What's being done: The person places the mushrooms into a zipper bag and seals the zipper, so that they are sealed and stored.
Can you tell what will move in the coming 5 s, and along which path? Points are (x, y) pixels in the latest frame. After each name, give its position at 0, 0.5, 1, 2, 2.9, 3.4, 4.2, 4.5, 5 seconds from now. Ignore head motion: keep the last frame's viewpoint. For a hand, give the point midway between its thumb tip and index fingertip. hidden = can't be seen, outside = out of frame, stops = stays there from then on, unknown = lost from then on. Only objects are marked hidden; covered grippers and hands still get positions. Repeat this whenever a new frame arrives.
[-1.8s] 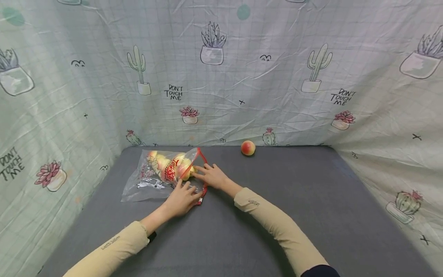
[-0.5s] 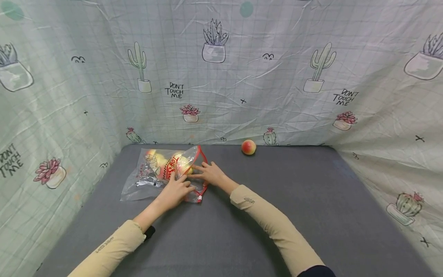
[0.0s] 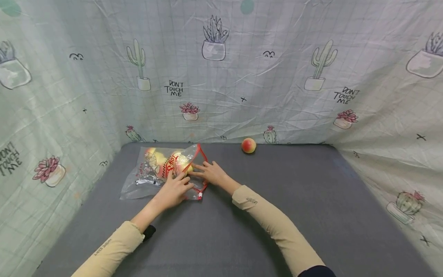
right hand: (194, 179) (197, 178) (211, 169) (243, 150) (245, 145) (246, 148) (249, 150) stops

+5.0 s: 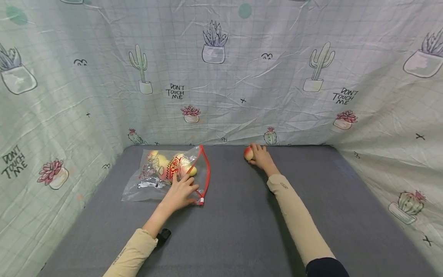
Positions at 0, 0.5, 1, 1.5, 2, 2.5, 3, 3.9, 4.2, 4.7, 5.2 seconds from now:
toy mushroom with red-yellow cap: (249, 154) (249, 155) (246, 158) (243, 161) (236, 165) (229, 168) (220, 171) (207, 174) (202, 175) stops
right hand: (249, 154) (252, 155) (248, 159) (244, 163) (237, 166) (230, 169) (221, 172) (208, 174) (204, 175) stops

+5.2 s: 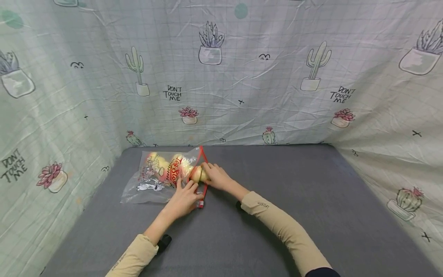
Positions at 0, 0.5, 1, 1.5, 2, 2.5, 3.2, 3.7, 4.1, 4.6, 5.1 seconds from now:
toy mushroom with red-yellow cap: (199, 174) (198, 175) (198, 175) (196, 174) (193, 174) (193, 174) (192, 173) (192, 173) (191, 171) stops
left hand: (198, 203) (198, 202) (198, 201) (198, 201) (198, 200) (194, 195) stops
right hand: (200, 174) (203, 176) (204, 178) (200, 179) (199, 182) (197, 181) (197, 181) stops

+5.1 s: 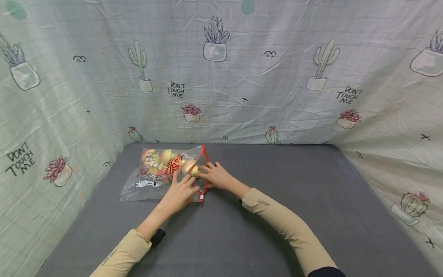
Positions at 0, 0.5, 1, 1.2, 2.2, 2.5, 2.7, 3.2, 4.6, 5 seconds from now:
left hand: (194, 196) (193, 197) (194, 197) (195, 197) (195, 197) (192, 197) (189, 197) (184, 202) (188, 208) (193, 203)
right hand: (197, 182) (194, 177) (196, 175) (196, 174) (204, 179) (206, 182) (206, 184) (203, 198) (197, 202) (198, 201)

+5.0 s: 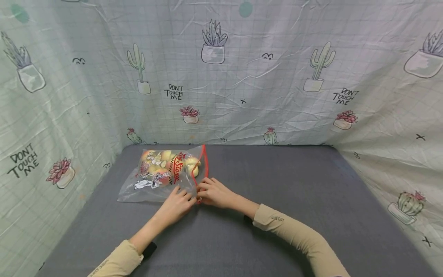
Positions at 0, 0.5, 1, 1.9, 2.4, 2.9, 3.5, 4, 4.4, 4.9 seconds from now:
left hand: (192, 204) (194, 201) (195, 197) (194, 196) (194, 196) (196, 193) stops
right hand: (197, 202) (197, 197) (197, 195) (196, 192) (198, 188) (198, 190) (198, 189) (196, 188) (195, 186) (194, 184)

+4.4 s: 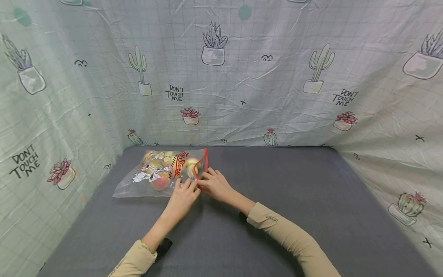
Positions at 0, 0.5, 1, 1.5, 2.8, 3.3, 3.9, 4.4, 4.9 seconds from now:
right hand: (195, 187) (194, 185) (194, 182) (195, 180) (196, 173) (199, 169) (200, 166) stops

